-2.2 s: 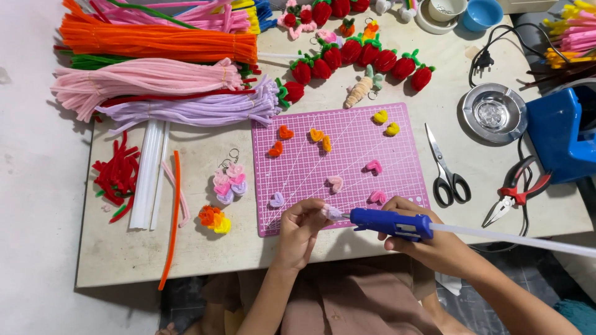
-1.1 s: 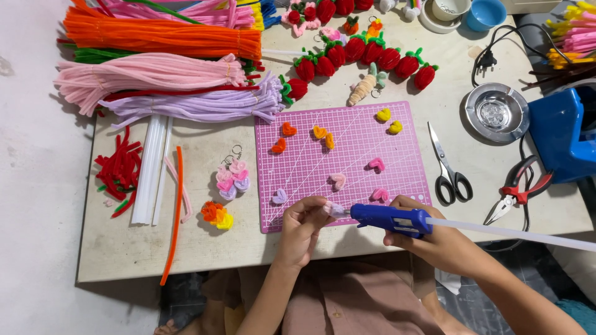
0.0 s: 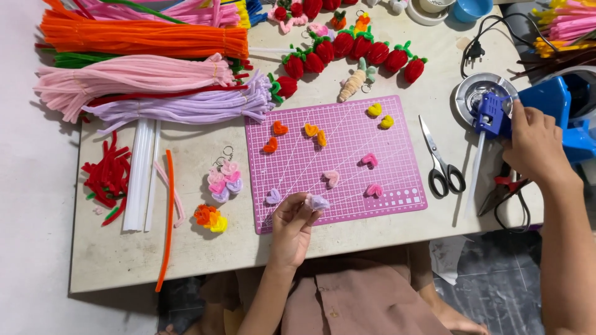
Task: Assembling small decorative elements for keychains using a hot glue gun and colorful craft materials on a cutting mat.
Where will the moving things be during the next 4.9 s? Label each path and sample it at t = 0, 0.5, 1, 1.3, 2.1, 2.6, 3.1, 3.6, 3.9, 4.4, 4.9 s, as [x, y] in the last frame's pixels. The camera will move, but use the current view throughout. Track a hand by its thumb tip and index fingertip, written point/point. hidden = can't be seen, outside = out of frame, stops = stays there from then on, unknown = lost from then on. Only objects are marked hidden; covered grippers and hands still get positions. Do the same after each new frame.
lavender and pale pink heart stack: [318, 202] [318, 204] [326, 206] stops
hot pink pipe cleaner heart: [373, 190] [371, 196] [350, 196] [340, 198] [335, 200] [336, 198] [335, 199] stops
left hand: [309, 207]/[306, 196] [309, 207]/[307, 197] [316, 209]/[315, 198] [317, 209]/[317, 201] [317, 206]/[315, 199] [315, 204]/[315, 197] [323, 205]/[318, 198] [317, 203]/[318, 198] [319, 202]/[319, 196] [322, 204]/[319, 198] [321, 205]/[315, 200]
right hand: [515, 147]/[516, 101] [372, 201]/[366, 191] [355, 198]/[348, 187] [343, 202]/[337, 191] [338, 202]/[338, 194] stops

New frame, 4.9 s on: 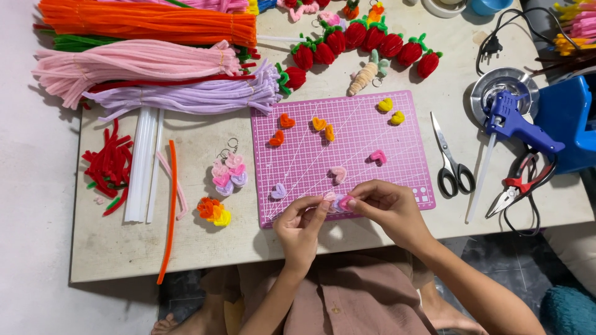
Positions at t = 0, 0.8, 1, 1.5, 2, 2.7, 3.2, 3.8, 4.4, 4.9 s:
lavender and pale pink heart stack: [335, 201] [334, 199] [339, 201] [339, 201] [342, 204] [345, 207] [347, 207] [345, 203] [345, 201] [343, 198]
hot pink pipe cleaner heart: [345, 203] [343, 200] [350, 196] [351, 197] [354, 197] [350, 201] [352, 201] [361, 200] [355, 195] [355, 191]
left hand: [328, 204]/[322, 198] [328, 203]/[322, 199] [328, 210]/[325, 200] [334, 213]/[330, 205] [334, 212]/[328, 196] [342, 201]/[341, 200] [345, 201]/[343, 200] [323, 196]/[337, 192] [339, 206]/[331, 197] [336, 209]/[331, 197]
right hand: [345, 202]/[346, 194] [348, 200]/[347, 194] [357, 204]/[355, 200] [360, 210]/[357, 202] [362, 203]/[362, 194] [355, 204]/[357, 197] [355, 202]/[357, 197] [362, 202]/[366, 203] [389, 190]/[381, 196] [374, 197]/[374, 185]

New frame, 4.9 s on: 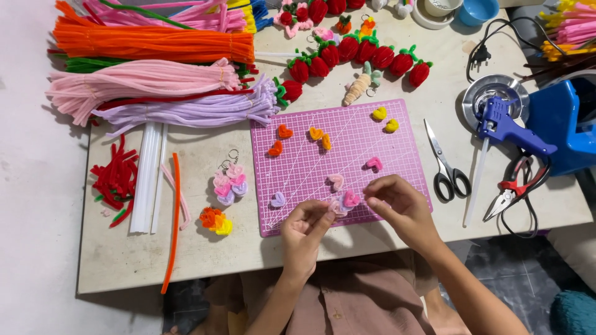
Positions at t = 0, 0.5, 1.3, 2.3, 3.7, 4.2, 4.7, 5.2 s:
lavender and pale pink heart stack: [340, 205] [343, 213] [347, 216] [348, 218] [339, 204] [333, 203] [331, 204] [327, 203]
hot pink pipe cleaner heart: [351, 198] [348, 207] [349, 208] [350, 212] [330, 199] [321, 203] [320, 203] [319, 196]
left hand: [333, 216]/[328, 204] [339, 212]/[337, 205] [344, 211]/[343, 214] [344, 212]/[345, 213] [328, 207]/[327, 203] [312, 211]/[311, 203] [294, 219]/[294, 211] [328, 223]/[323, 211]
right hand: [370, 203]/[369, 192] [358, 205]/[348, 198] [350, 208]/[346, 199] [348, 210]/[345, 201] [371, 202]/[376, 202] [386, 197]/[381, 208] [390, 187]/[390, 203] [336, 217]/[339, 207]

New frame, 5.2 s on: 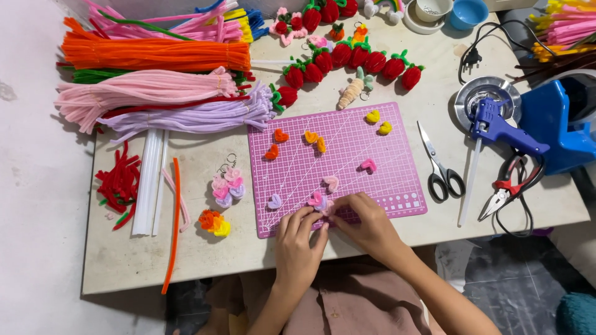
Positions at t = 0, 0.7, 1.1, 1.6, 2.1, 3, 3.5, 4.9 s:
lavender and pale pink heart stack: [323, 205] [311, 206] [305, 206] stops
hot pink pipe cleaner heart: [316, 198] [308, 194] stops
black-handled scissors: [438, 167] [438, 167] [438, 167] [438, 167] [438, 167] [438, 167] [440, 171] [393, 218]
orange pipe cleaner: [175, 226] [175, 226] [175, 226] [175, 214] [163, 227] [156, 226] [137, 188] [174, 207]
pale pink pipe cleaner: [181, 199] [181, 199] [181, 199] [181, 199] [181, 199] [174, 204] [130, 201] [305, 217]
left hand: [325, 225]/[319, 213] [284, 209]/[273, 197] [261, 215]/[264, 209] [177, 237]/[169, 230] [176, 232]/[176, 224] [179, 234]/[172, 226] [113, 239]/[117, 234] [323, 230]/[329, 210]
right hand: [333, 218]/[335, 209] [319, 216]/[319, 207] [325, 215]/[323, 214] [356, 208]/[350, 210] [405, 199]/[396, 198] [475, 193]/[475, 196] [451, 186]/[453, 202] [339, 213]/[355, 217]

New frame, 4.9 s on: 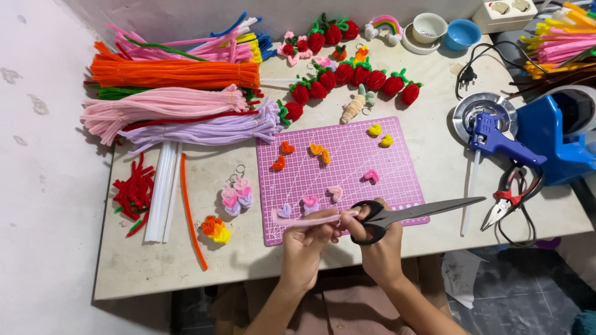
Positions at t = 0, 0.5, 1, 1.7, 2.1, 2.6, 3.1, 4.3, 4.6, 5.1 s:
lavender and pale pink heart stack: [311, 209] [311, 209] [311, 209] [311, 209] [311, 209] [311, 209] [330, 209] [363, 201] stops
hot pink pipe cleaner heart: [309, 201] [309, 201] [309, 201] [309, 201] [309, 201] [309, 201] [335, 199] [371, 205] stops
black-handled scissors: [396, 216] [346, 249] [348, 244] [362, 244] [412, 200] [398, 186] stops
pale pink pipe cleaner: [312, 221] [306, 222] [312, 228] [300, 214] [265, 208] [199, 231] [199, 203] stops
light orange pipe cleaner heart: [326, 156] [326, 156] [326, 156] [326, 156] [326, 156] [326, 156] [346, 173] hidden hidden hidden
pale pink pipe cleaner heart: [335, 194] [335, 194] [335, 194] [335, 194] [335, 194] [338, 193] [341, 193] [371, 191] stops
left hand: [329, 232]/[335, 213] [327, 220]/[319, 219] [340, 228]/[334, 227] [336, 219]/[335, 217] [261, 220]/[269, 216] [205, 235]/[204, 233] [191, 207]/[166, 197] [400, 221]/[413, 224] [417, 239]/[418, 225] [368, 237]/[384, 226]
right hand: [345, 216]/[361, 220] [353, 287]/[338, 274] [349, 279]/[351, 274] [354, 268]/[365, 276] [416, 223]/[436, 220] [315, 184]/[319, 179] [398, 189]/[390, 178] [433, 195]/[442, 195] [488, 183]/[527, 163] [539, 166]/[558, 147]

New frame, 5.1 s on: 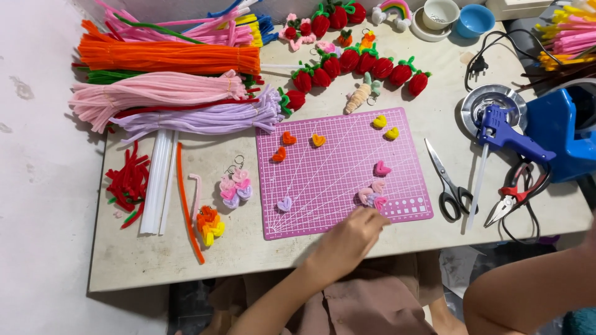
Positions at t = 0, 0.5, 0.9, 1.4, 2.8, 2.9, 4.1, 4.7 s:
lavender and pale pink heart stack: [369, 197] [369, 197] [359, 207] [335, 215] hidden hidden hidden hidden
hot pink pipe cleaner heart: [379, 201] [379, 201] [368, 209] [345, 207] [316, 196] hidden hidden hidden
short pale pink pipe cleaner piece: [327, 171] [327, 171] [327, 171] [327, 171] [327, 171] [327, 171] [342, 197] [347, 194]
pale pink pipe cleaner heart: [378, 186] [378, 186] [378, 186] [389, 193] hidden hidden [383, 183] [383, 183]
hot pink pipe cleaner heart: [382, 168] [383, 168] [404, 164] [407, 168] stops
left hand: [372, 231]/[388, 221] [370, 165]/[367, 162] [361, 221]/[359, 197] [341, 227]/[332, 209] [354, 202]/[348, 189] [342, 203]/[339, 192] [341, 200]/[334, 196] [344, 195]/[341, 199]
right hand: [558, 164]/[581, 145] [397, 165]/[389, 158] [408, 172]/[415, 160] [371, 194]/[368, 176] [373, 168]/[367, 156] [358, 194]/[351, 186] [350, 200]/[350, 195] [350, 191]/[354, 198]

